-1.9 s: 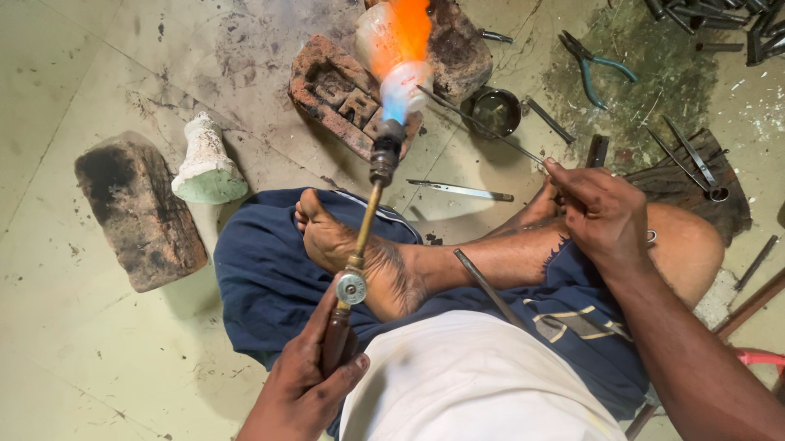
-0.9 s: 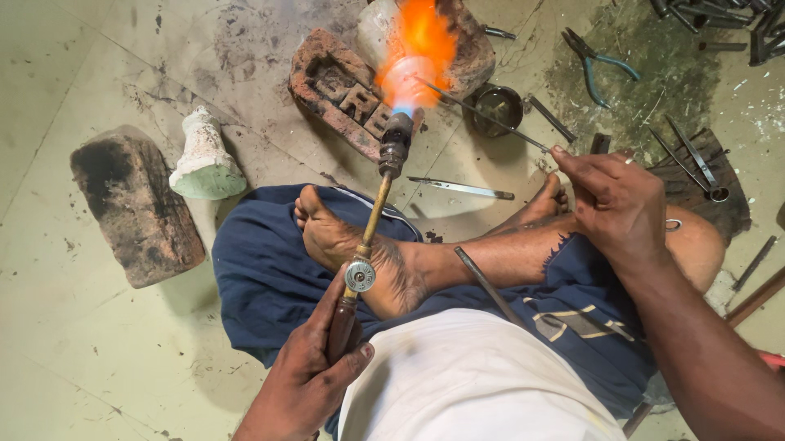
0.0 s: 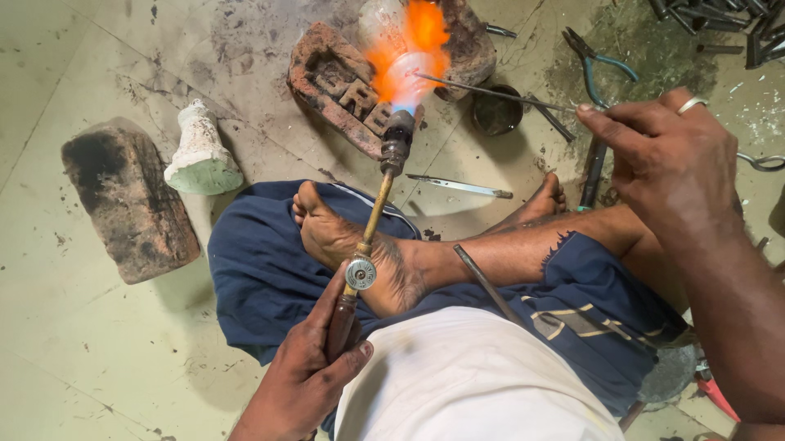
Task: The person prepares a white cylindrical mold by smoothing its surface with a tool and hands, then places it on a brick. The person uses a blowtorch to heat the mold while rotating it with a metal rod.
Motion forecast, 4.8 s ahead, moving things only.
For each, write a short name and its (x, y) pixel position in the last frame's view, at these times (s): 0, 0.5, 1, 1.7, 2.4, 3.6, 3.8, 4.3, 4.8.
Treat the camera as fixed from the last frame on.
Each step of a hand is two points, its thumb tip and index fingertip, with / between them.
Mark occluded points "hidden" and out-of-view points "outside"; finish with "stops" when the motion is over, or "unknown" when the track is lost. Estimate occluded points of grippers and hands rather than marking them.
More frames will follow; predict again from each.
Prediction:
brass blowtorch with wooden handle: (369, 234) (370, 234) (315, 239) (374, 241) (357, 241) (372, 233) (371, 230) stops
long thin metal rod: (564, 109) (573, 105) (582, 111) (564, 144) stops
left hand: (369, 352)/(351, 269) (367, 353)/(348, 272) (334, 362)/(312, 279) (368, 361)/(351, 274) (361, 357)/(338, 272) (367, 350)/(349, 262) stops
right hand: (626, 151)/(584, 118) (632, 145)/(594, 111) (633, 151)/(607, 122) (607, 180)/(581, 149) (611, 181)/(583, 146) stops

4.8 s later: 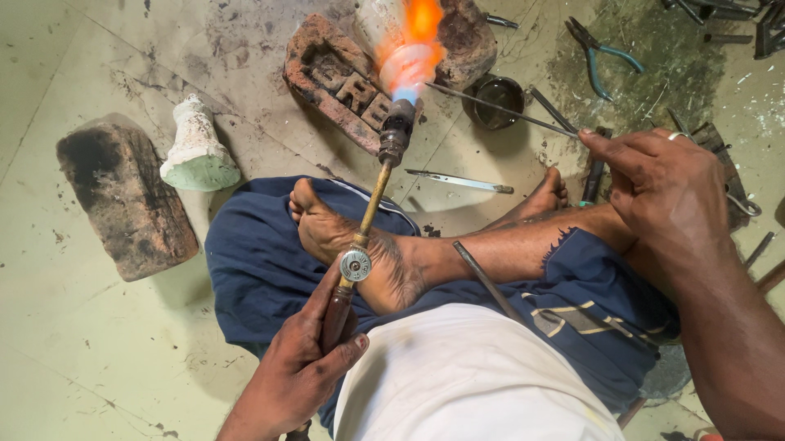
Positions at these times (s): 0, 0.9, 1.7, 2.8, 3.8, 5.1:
brass blowtorch with wooden handle: (365, 225) (322, 229) (316, 224) (320, 224) (397, 232) (229, 223)
long thin metal rod: (570, 135) (570, 135) (570, 135) (574, 137) (609, 110) (592, 121)
left hand: (365, 346)/(348, 259) (339, 350)/(316, 271) (337, 347)/(318, 276) (343, 344)/(318, 260) (386, 343)/(361, 258) (277, 305)/(243, 279)
right hand: (614, 174)/(589, 138) (615, 184)/(588, 139) (615, 183)/(588, 140) (625, 194)/(596, 144) (616, 116)/(624, 86) (360, 300)/(354, 222)

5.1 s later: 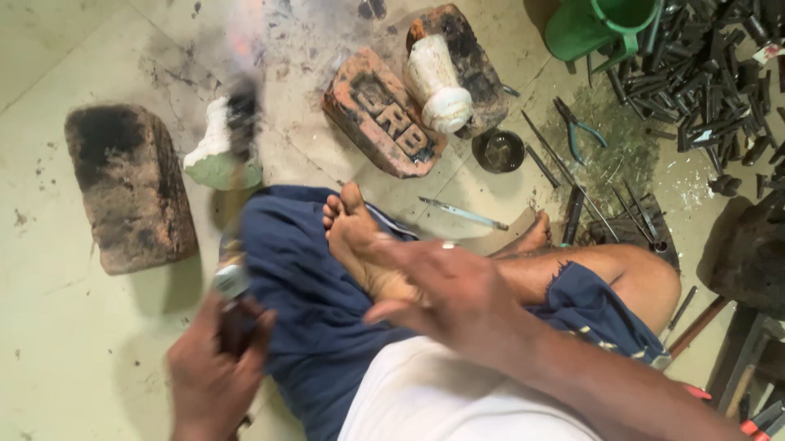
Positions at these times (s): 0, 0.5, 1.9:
brass blowtorch with wooden handle: (234, 227) (270, 247) (353, 201)
flat steel tweezers: (464, 213) (456, 222) (435, 173)
left hand: (270, 319)/(239, 287) (290, 320)/(279, 304) (347, 285)/(334, 234)
right hand: (384, 309)/(390, 231) (488, 240)/(480, 216) (442, 185)/(433, 169)

